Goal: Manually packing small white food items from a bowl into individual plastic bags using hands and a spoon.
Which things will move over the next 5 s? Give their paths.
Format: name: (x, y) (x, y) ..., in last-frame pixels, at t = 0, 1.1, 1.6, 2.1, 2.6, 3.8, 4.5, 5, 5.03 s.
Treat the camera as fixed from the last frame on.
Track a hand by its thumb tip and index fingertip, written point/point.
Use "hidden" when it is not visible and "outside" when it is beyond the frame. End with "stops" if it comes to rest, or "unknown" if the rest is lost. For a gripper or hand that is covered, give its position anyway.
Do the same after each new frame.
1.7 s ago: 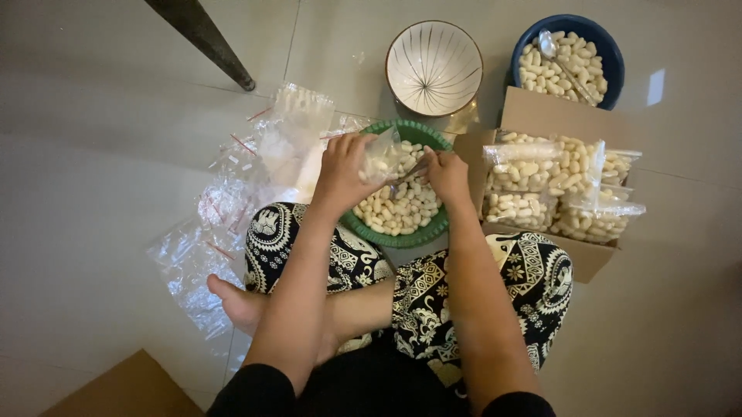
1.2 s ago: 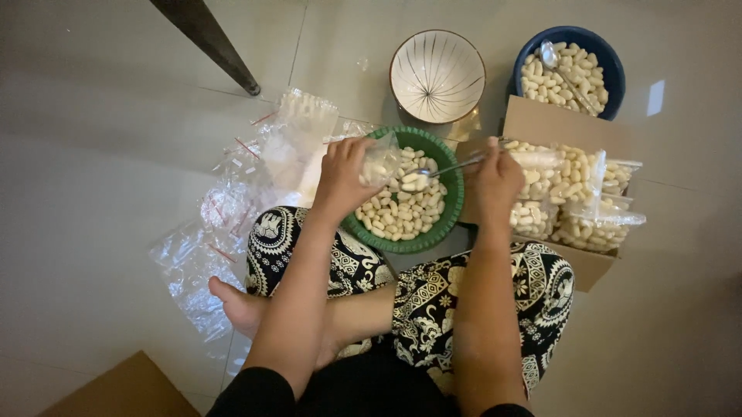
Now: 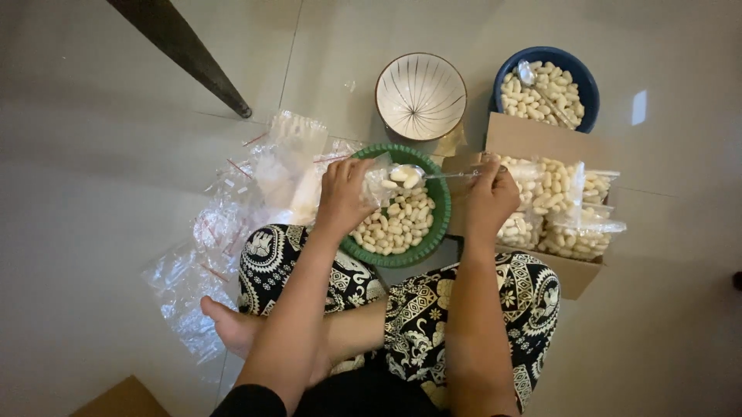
clear plastic bag of white snacks: (381, 182) (386, 188) (385, 188) (376, 182) (390, 188) (364, 171) (389, 176) (401, 174) (403, 171)
metal spoon: (442, 176) (434, 174) (407, 195) (439, 189) (453, 181) (413, 203) (401, 208) (389, 212) (389, 212)
left hand: (373, 206)/(373, 163) (387, 214)/(374, 178) (386, 211)/(376, 165) (378, 207)/(366, 159) (384, 211)/(384, 163) (386, 189)/(364, 165) (396, 208)/(373, 150) (386, 207)/(380, 178) (385, 206)/(379, 177)
right hand: (495, 159)/(474, 183) (456, 165)/(455, 173) (410, 184)/(408, 197) (475, 162)/(470, 184) (508, 154)/(485, 180) (440, 189)/(443, 195) (407, 184)/(400, 174) (428, 171)/(428, 179) (431, 170)/(431, 177)

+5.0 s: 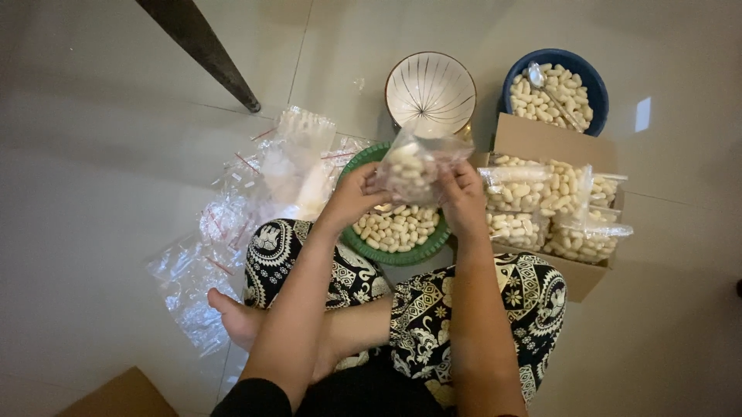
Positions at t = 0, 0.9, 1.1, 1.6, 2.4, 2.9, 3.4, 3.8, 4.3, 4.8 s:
clear plastic bag of white snacks: (414, 166) (415, 167) (415, 171) (414, 175) (413, 178) (410, 175) (407, 164) (390, 174) (401, 173) (390, 179)
left hand: (394, 200)/(389, 171) (380, 179)/(391, 173) (387, 187)/(391, 177) (377, 179)/(391, 173) (390, 185)/(397, 173) (396, 178)/(397, 166) (378, 158)/(387, 164) (386, 154)/(347, 149) (383, 187)/(370, 193) (402, 206)/(385, 144)
right hand: (443, 165)/(442, 172) (434, 169)/(428, 162) (408, 187)/(419, 162) (441, 172)/(435, 169) (404, 183)/(411, 170) (408, 179)/(411, 178) (407, 173)/(443, 130) (410, 180)/(407, 167) (429, 176)/(423, 164) (418, 169)/(407, 156)

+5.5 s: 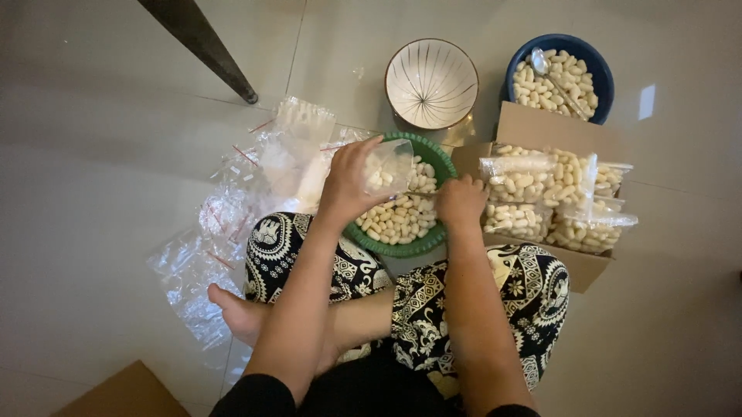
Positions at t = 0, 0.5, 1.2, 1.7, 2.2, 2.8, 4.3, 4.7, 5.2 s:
clear plastic bag of white snacks: (387, 168) (386, 167) (381, 160) (396, 178) (395, 175) (387, 165) (387, 166) (392, 170) (371, 152)
metal spoon: (416, 195) (412, 174) (431, 176) (464, 177) (467, 165) (482, 148) (467, 161) (444, 153) (425, 182)
left hand: (396, 196)/(379, 138) (396, 194)/(377, 138) (387, 190)/(371, 133) (391, 207)/(387, 155) (388, 204)/(386, 152) (394, 197)/(376, 148) (382, 191)/(370, 154) (392, 195)/(377, 160) (398, 172)/(361, 142)
right hand: (443, 194)/(453, 196) (422, 163)/(422, 179) (458, 155)/(458, 172) (499, 147)/(488, 165) (517, 143)/(496, 166) (522, 142)/(505, 152) (525, 147)/(503, 168) (469, 147)/(453, 157) (451, 174)/(447, 175)

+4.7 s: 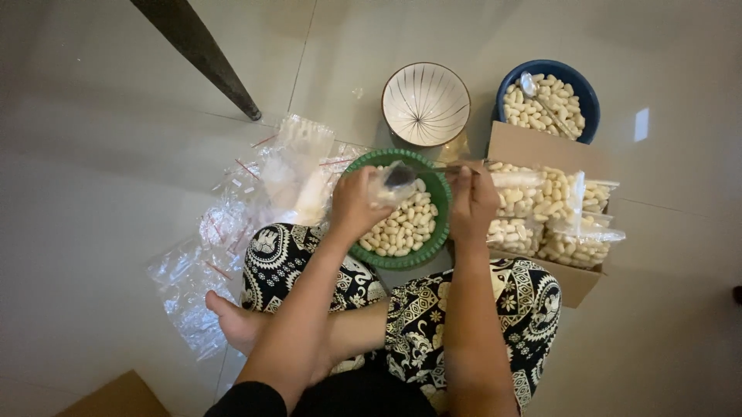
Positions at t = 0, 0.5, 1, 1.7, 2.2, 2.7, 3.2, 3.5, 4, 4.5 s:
clear plastic bag of white snacks: (391, 185) (370, 168) (401, 183) (410, 183) (400, 188) (399, 187) (399, 190) (396, 190) (397, 178) (396, 193)
metal spoon: (437, 170) (422, 197) (395, 223) stops
left hand: (390, 209)/(376, 176) (396, 187)/(361, 158) (416, 194)/(394, 173) (408, 214)/(395, 175) (394, 208)/(385, 190) (387, 185)/(386, 178) (402, 203)/(396, 182) (394, 196)/(388, 183) (358, 159)/(386, 161) (367, 158)/(374, 187)
right hand: (463, 164)/(449, 174) (448, 190)/(443, 191) (396, 204)/(407, 175) (408, 188)/(425, 181) (415, 178)/(425, 179) (404, 186)/(411, 180) (404, 181)/(420, 171) (414, 181)/(420, 178) (432, 168)/(432, 169) (409, 204)/(420, 181)

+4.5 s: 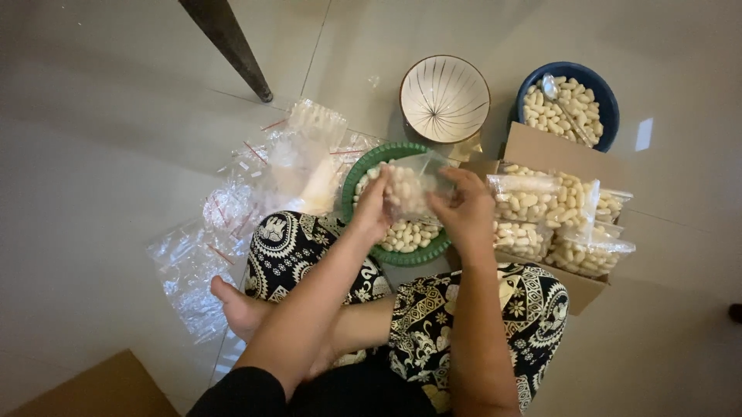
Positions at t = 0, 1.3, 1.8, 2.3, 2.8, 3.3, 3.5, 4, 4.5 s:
clear plastic bag of white snacks: (412, 186) (385, 185) (372, 176) (365, 170) (372, 170) (372, 171) (372, 170) (369, 171) (388, 181)
metal spoon: (422, 222) (422, 222) (422, 222) (416, 221) (428, 195) (460, 172) (439, 179) (443, 179) (472, 183)
left hand: (384, 149)/(389, 179) (363, 162)/(381, 166) (339, 152)/(365, 162) (336, 147)/(361, 161) (343, 150)/(360, 158) (346, 153)/(357, 159) (346, 150)/(359, 160) (342, 151)/(357, 159) (365, 157)/(376, 166)
right hand: (425, 199)/(437, 176) (417, 185)/(399, 171) (440, 210)/(443, 200) (438, 224)/(437, 225) (431, 181)/(428, 180) (462, 164)/(455, 166) (445, 169)/(440, 169) (476, 165)/(461, 177) (523, 168)/(503, 188)

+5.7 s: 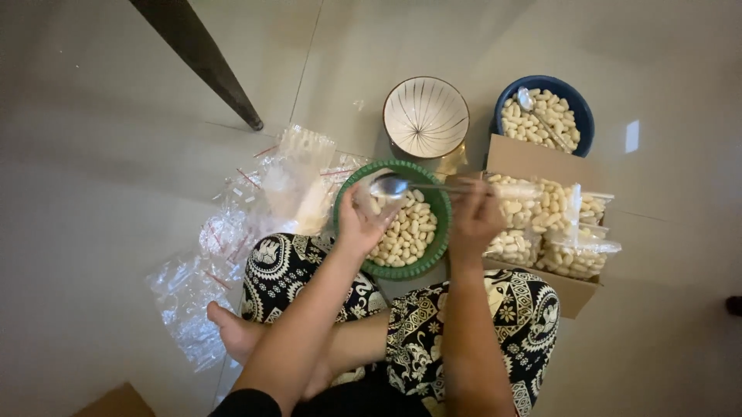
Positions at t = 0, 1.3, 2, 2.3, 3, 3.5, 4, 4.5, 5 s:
clear plastic bag of white snacks: (380, 196) (400, 204) (406, 198) (403, 192) (380, 170) (386, 181) (384, 176) (375, 170) (389, 186)
metal spoon: (432, 186) (400, 245) (400, 245) (400, 245) (398, 213) (411, 215) (416, 184) (424, 189) (467, 196)
left hand: (355, 182)/(369, 185) (379, 186)/(398, 204) (396, 195)/(396, 186) (392, 184)/(388, 176) (381, 204)/(371, 177) (377, 210)/(378, 156) (378, 199)/(373, 150) (367, 195)/(363, 148) (365, 207)/(377, 167)
right hand: (472, 182)/(460, 194) (399, 221)/(405, 181) (423, 181)/(418, 184) (421, 178)/(416, 180) (398, 230)/(408, 232) (413, 225)/(426, 222) (431, 178)/(423, 188) (449, 175)/(441, 188) (520, 181)/(500, 195)

